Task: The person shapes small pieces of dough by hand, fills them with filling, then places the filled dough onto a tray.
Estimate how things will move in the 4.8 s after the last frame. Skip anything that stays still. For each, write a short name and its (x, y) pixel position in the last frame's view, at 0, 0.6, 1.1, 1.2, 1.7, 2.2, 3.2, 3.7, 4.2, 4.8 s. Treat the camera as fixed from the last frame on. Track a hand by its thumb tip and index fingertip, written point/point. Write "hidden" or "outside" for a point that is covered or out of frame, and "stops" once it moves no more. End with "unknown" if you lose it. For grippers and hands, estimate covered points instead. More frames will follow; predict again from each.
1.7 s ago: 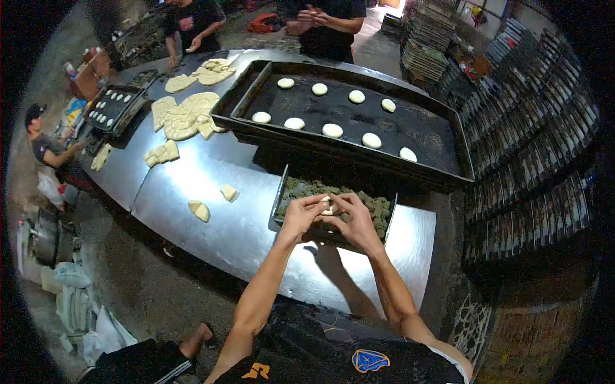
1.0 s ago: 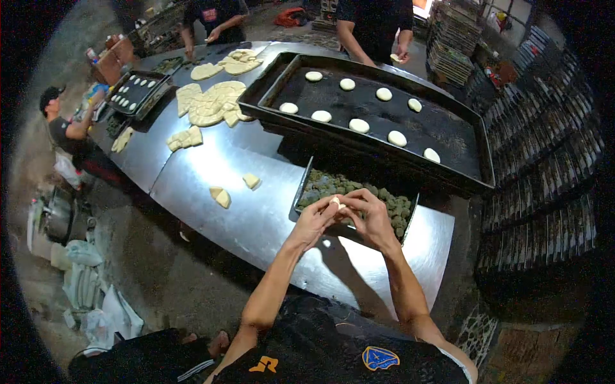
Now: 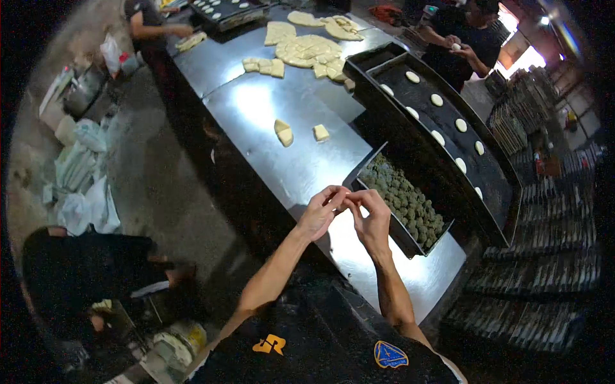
small pale dough piece: (343, 203) (383, 209) (411, 214) (477, 214) (489, 218) (497, 222) stops
small pale dough piece: (281, 126) (281, 126) (281, 126) (281, 126) (281, 126) (281, 126) (296, 151) (346, 209) (366, 215) (377, 200)
left hand: (341, 194)/(347, 191) (240, 204)/(240, 198) (296, 194)/(299, 191) (299, 199)/(302, 196) (316, 178)/(317, 176) (297, 179)/(298, 176) (299, 159)/(293, 154) (340, 206)/(341, 193) (365, 214)/(363, 213) (372, 197)/(372, 200)
right hand: (348, 201)/(351, 196) (324, 182)/(331, 178) (417, 221)/(419, 213) (476, 221)/(480, 216) (492, 199)/(495, 196) (460, 170)/(469, 158) (366, 233)/(372, 224) (362, 213)/(363, 201) (403, 220)/(407, 213) (408, 213)/(413, 207)

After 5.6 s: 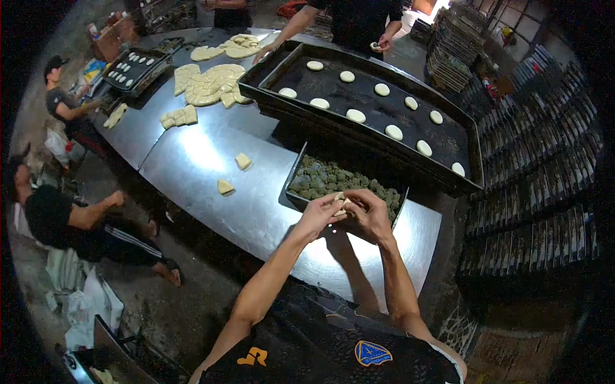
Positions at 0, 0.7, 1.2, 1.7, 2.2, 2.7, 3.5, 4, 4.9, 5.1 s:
small pale dough piece: (341, 204) (304, 207) (271, 223) (275, 217) (278, 212) (303, 81) stops
small pale dough piece: (225, 187) (225, 187) (225, 187) (225, 187) (227, 187) (228, 182) (291, 230) (295, 206) (315, 203) (303, 203)
left hand: (341, 200)/(345, 196) (292, 202)/(298, 198) (258, 214)/(259, 207) (204, 247)/(206, 241) (226, 188)/(222, 190) (228, 185)/(225, 184) (288, 235)/(288, 234) (292, 205)/(295, 207) (313, 205)/(313, 195) (297, 207)/(301, 196)
right hand: (347, 207)/(347, 192) (307, 205)/(306, 196) (274, 225)/(274, 220) (256, 211)/(261, 205) (282, 207)/(281, 198) (298, 82)/(302, 82) (312, 199)/(313, 203) (346, 192)/(348, 182) (318, 202)/(317, 189) (309, 206)/(307, 193)

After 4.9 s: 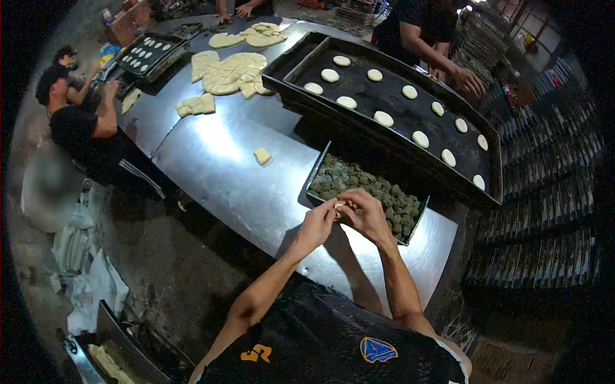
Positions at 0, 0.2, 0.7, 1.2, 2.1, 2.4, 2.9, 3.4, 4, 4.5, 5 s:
small pale dough piece: (338, 208) (326, 208) (300, 214) (284, 216) (292, 225) (294, 228) (364, 90) stops
small pale dough piece: (262, 156) (262, 156) (262, 156) (262, 156) (262, 156) (262, 156) (262, 156) (272, 154) (318, 224) (327, 235) (351, 224)
left hand: (336, 209)/(335, 198) (320, 213)/(324, 199) (289, 209)/(297, 206) (279, 210)/(287, 207) (215, 244)/(220, 238) (229, 228)/(234, 224) (247, 172)/(247, 170) (273, 161)/(266, 155) (314, 226)/(312, 217) (321, 231)/(325, 233) (345, 211)/(352, 214)
right hand: (342, 209)/(342, 195) (333, 212)/(332, 198) (297, 221)/(298, 212) (289, 224)/(288, 214) (269, 209)/(275, 199) (291, 216)/(296, 211) (363, 92)/(367, 87) (362, 107)/(360, 102) (318, 226)/(319, 219) (392, 226)/(381, 216) (364, 218)/(365, 209)

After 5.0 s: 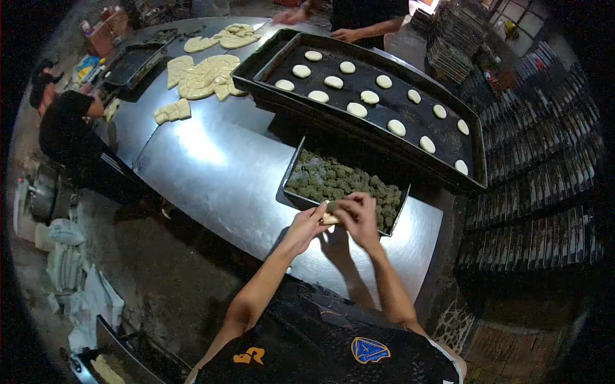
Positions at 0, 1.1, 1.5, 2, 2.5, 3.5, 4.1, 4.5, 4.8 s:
small pale dough piece: (330, 218) (288, 225) (264, 232) (242, 224) (253, 226) (269, 229) (399, 109) stops
left hand: (322, 206)/(330, 208) (279, 221)/(293, 216) (256, 226)/(261, 219) (230, 219)/(235, 217) (216, 218)/(221, 211) (187, 247)/(194, 241) (191, 271)/(194, 265) (171, 255)/(176, 250) (143, 180)/(149, 177)
right hand: (342, 211)/(342, 202) (297, 228)/(292, 217) (269, 235)/(267, 224) (237, 231)/(235, 222) (261, 223)/(260, 219) (276, 230)/(278, 219) (404, 106)/(406, 103) (332, 138)/(328, 131) (222, 153)/(222, 148)

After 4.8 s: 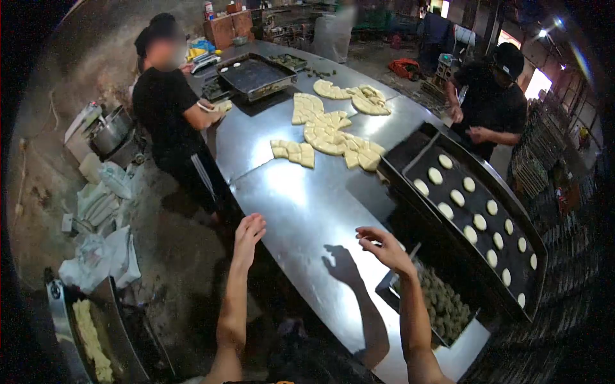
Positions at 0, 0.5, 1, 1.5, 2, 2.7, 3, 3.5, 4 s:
bunch of cut dough pieces: (293, 153) (292, 152) (296, 154) (310, 189) (351, 257) stops
small pale dough piece: hidden hidden hidden hidden (305, 248) (373, 318) (388, 321) (401, 311) (420, 315)
green filling ball: hidden hidden hidden hidden hidden hidden hidden (434, 318) (421, 315)
left hand: (255, 219)/(259, 215) (279, 146)/(269, 144) (287, 143)/(282, 141) (286, 163)/(289, 165) (304, 252)/(294, 241) (368, 320)/(372, 310) (387, 321)/(388, 314) (404, 309)/(402, 309) (421, 310)/(422, 312)
right hand: (361, 241)/(358, 232) (308, 158)/(315, 155) (300, 153)/(308, 148) (322, 170)/(325, 171) (384, 280)/(387, 269) (378, 327)/(377, 316) (400, 321)/(401, 314) (437, 312)/(441, 311) (424, 325)/(434, 310)

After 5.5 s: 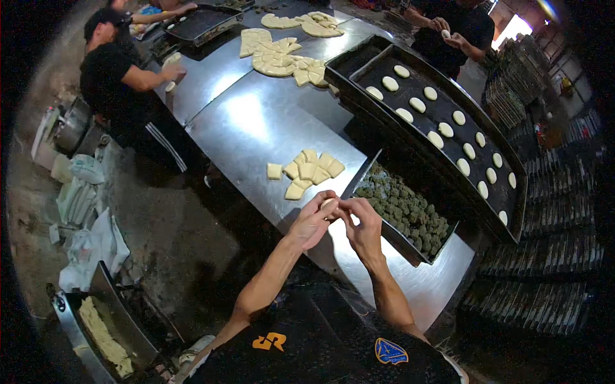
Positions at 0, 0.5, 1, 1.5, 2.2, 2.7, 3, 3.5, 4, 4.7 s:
small pale dough piece: (330, 205) (360, 214) (388, 222) (413, 228) (360, 245) (426, 303) outside (484, 205) stops
small pale dough piece: (294, 192) (294, 192) (294, 192) (294, 187) (299, 221) (287, 245) (296, 241) (298, 225) (398, 230) (345, 237)
left hand: (330, 198)/(336, 194) (299, 210)/(305, 203) (248, 221)/(255, 216) (300, 186)/(289, 182) (297, 221)/(296, 211) (285, 244)/(284, 235) (292, 240)/(290, 231) (293, 225)/(291, 217) (392, 233)/(394, 221) (348, 236)/(349, 233)
right hand: (339, 210)/(343, 202) (333, 231)/(333, 229) (305, 213)/(312, 206) (412, 236)/(416, 224) (365, 248)/(364, 238) (421, 323)/(440, 291) (510, 383)/(520, 363) (487, 204)/(486, 210) (420, 218)/(401, 224) (436, 206)/(438, 204)

